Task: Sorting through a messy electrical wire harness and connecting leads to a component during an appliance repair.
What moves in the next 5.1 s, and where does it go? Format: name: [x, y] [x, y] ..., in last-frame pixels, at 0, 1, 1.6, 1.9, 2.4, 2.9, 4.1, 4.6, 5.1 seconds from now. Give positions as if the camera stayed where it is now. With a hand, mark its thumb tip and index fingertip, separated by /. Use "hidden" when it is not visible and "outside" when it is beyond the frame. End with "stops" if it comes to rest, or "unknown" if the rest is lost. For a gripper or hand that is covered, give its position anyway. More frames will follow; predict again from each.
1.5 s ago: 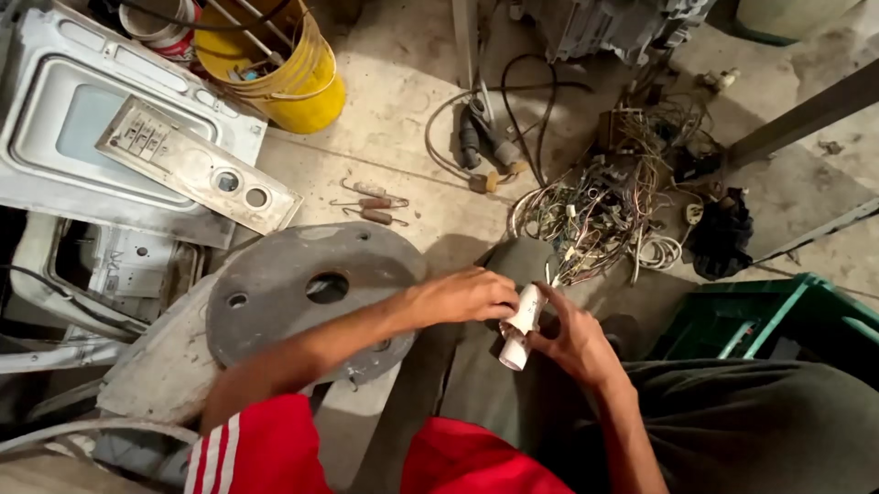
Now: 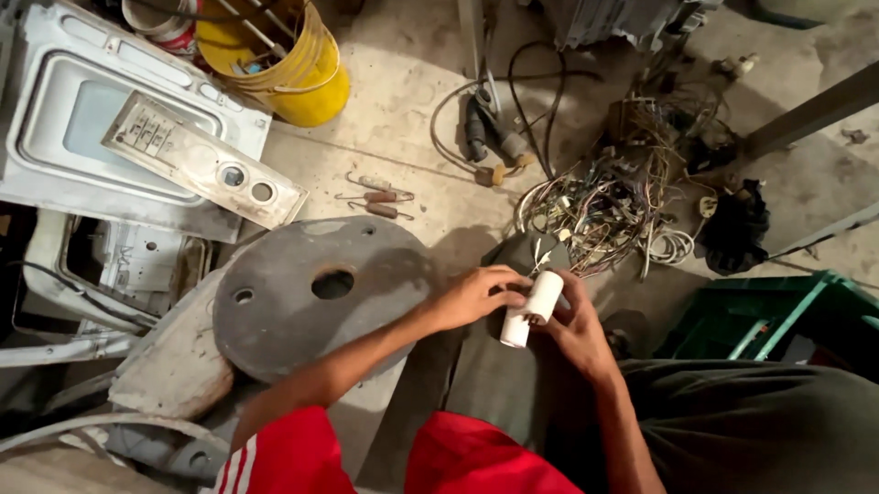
white cylindrical capacitor: [544, 295] [530, 299] [524, 293] [516, 296] [499, 302] [511, 296] [554, 271] [523, 241] [526, 247]
white cylindrical capacitor: [515, 328] [510, 330] [504, 326] [510, 316] [515, 311] [531, 304] [574, 281] [549, 245] [552, 252]
left hand: [523, 302]/[530, 286] [522, 285]/[520, 285] [525, 299]/[520, 290] [518, 282]/[518, 277] [510, 343]/[520, 282] [517, 329]/[528, 265] [553, 260]/[544, 237] [533, 239]/[529, 217] [534, 251]/[532, 225]
right hand: [534, 316]/[551, 273] [530, 324]/[538, 274] [521, 319]/[533, 267] [520, 317]/[518, 280] [502, 354]/[516, 287] [518, 334]/[532, 281] [602, 270]/[582, 258] [546, 260]/[562, 231] [535, 263]/[549, 239]

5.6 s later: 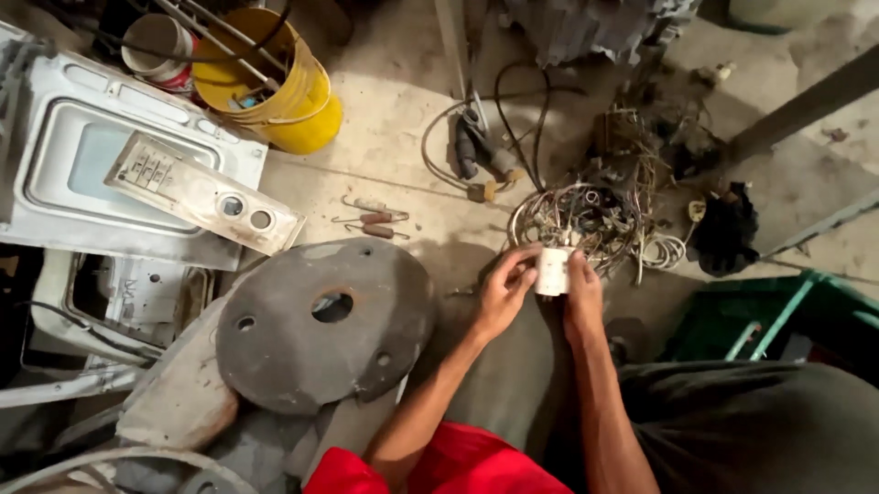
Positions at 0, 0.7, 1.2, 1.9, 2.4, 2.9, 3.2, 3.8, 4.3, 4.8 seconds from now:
white cylindrical capacitor: [551, 272] [546, 260] [542, 254] [538, 260] [536, 258] [532, 256] [540, 255] [524, 253] [566, 254] [566, 247]
white cylindrical capacitor: [566, 270] [563, 258] [565, 257] [559, 263] [557, 259] [551, 257] [558, 254] [550, 244] [551, 246] [547, 232]
left hand: [537, 271]/[540, 250] [544, 232]/[536, 234] [534, 239]/[542, 252] [529, 252]/[525, 251] [523, 252]/[520, 249] [543, 227]/[531, 234] [546, 235]/[536, 255] [543, 274]/[531, 233] [559, 270]/[553, 243] [551, 229]/[540, 219]
right hand: [578, 254]/[568, 256] [526, 285]/[571, 248] [543, 281]/[576, 248] [539, 274]/[559, 257] [547, 270]/[562, 261] [528, 274]/[549, 254] [538, 269]/[562, 255] [550, 254]/[560, 231] [549, 253]/[567, 248] [568, 243]/[569, 226]

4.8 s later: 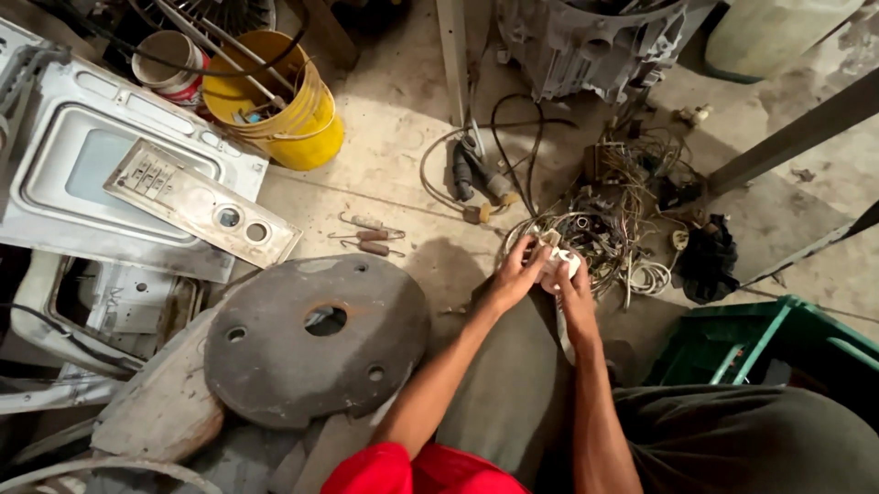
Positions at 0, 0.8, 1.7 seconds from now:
white cylindrical capacitor: [544, 252] [542, 274] [540, 267]

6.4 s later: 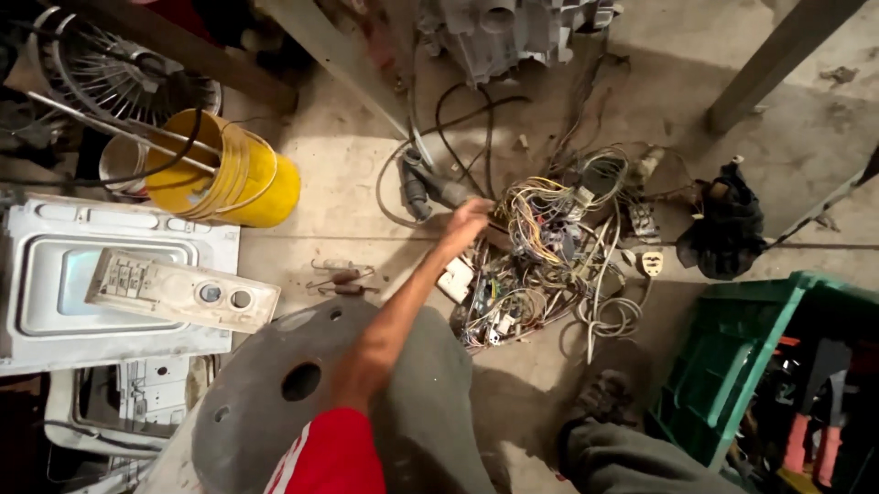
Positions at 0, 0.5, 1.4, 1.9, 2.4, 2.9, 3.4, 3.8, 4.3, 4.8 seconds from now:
boxy metal timer switch: [497, 239] [496, 235] [416, 421] [303, 446] [444, 340] [361, 372] [443, 317] [485, 328] [510, 319] [510, 323]
tangled wire harness: [545, 257] [544, 255] [550, 264] [524, 257] [531, 264] [529, 280] [537, 267] [540, 252] stops
left hand: [492, 227]/[491, 202] [496, 220]/[483, 190] [505, 284]/[547, 302] [514, 266]/[559, 266] [570, 293]/[529, 247] [560, 286]/[543, 226] [593, 286]/[545, 222] [617, 303]/[580, 226] [590, 283]/[583, 242] [602, 284]/[594, 268]

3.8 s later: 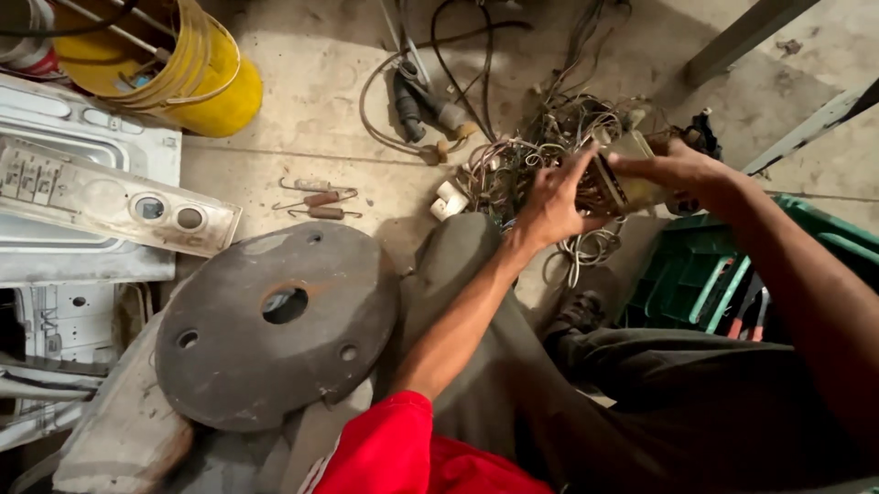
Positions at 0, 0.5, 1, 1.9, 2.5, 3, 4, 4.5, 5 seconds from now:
boxy metal timer switch: [625, 172] [632, 174] [637, 177] [707, 157] [704, 149] [611, 166] [599, 97] [554, 85] [554, 85]
tangled wire harness: [543, 172] [543, 166] [543, 169] [567, 163] [577, 166] [544, 169] [553, 190] [539, 183] [544, 187]
left hand: [611, 221]/[597, 141] [584, 204]/[590, 161] [598, 204]/[593, 188] [495, 156]/[489, 155] [529, 170]/[526, 164] [626, 184]/[602, 148] [596, 79]/[592, 87] [545, 173]/[530, 153] [569, 206]/[531, 185]
right hand: [619, 163]/[634, 184] [626, 172]/[660, 190] [631, 182]/[665, 158] [732, 105]/[723, 123] [722, 113]/[710, 135] [642, 143]/[636, 167] [708, 102]/[701, 102] [681, 88]/[680, 82] [625, 124]/[625, 117]

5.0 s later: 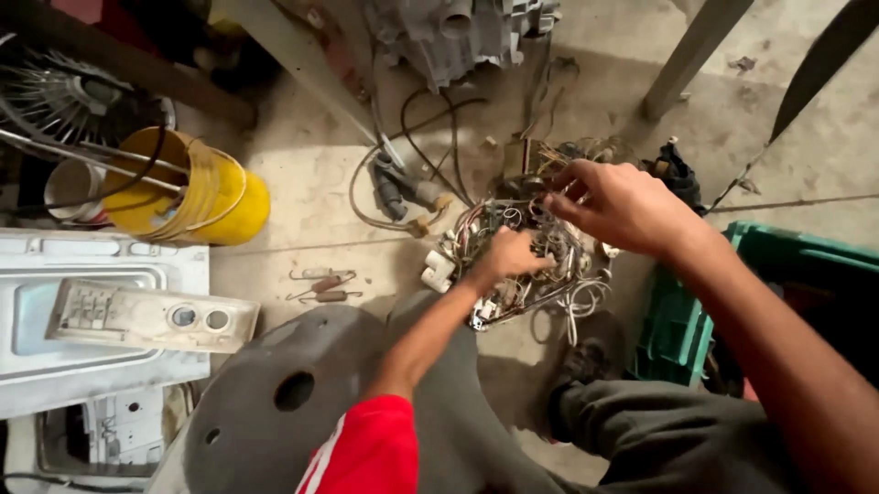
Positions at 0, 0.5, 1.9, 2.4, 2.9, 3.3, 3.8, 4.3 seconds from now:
tangled wire harness: [533, 247] [528, 234] [519, 251] [514, 242] [509, 231] [529, 222] [525, 224] [530, 216]
coiled white power cord with plug: [585, 295] [585, 295] [467, 238] [461, 244] [484, 264] [538, 272] [530, 272] [541, 260]
left hand: [558, 264]/[522, 246] [528, 248]/[512, 237] [457, 238]/[461, 231] [457, 256]/[431, 222] [486, 251]/[450, 224] [546, 275]/[531, 252] [540, 267]/[528, 244] [490, 205]/[479, 218]
right hand: [552, 206]/[560, 194] [572, 221]/[581, 209] [582, 206]/[591, 195] [592, 203]/[597, 191] [588, 222]/[592, 216] [584, 231]/[590, 220] [575, 226]/[585, 219] [561, 229]/[566, 220]

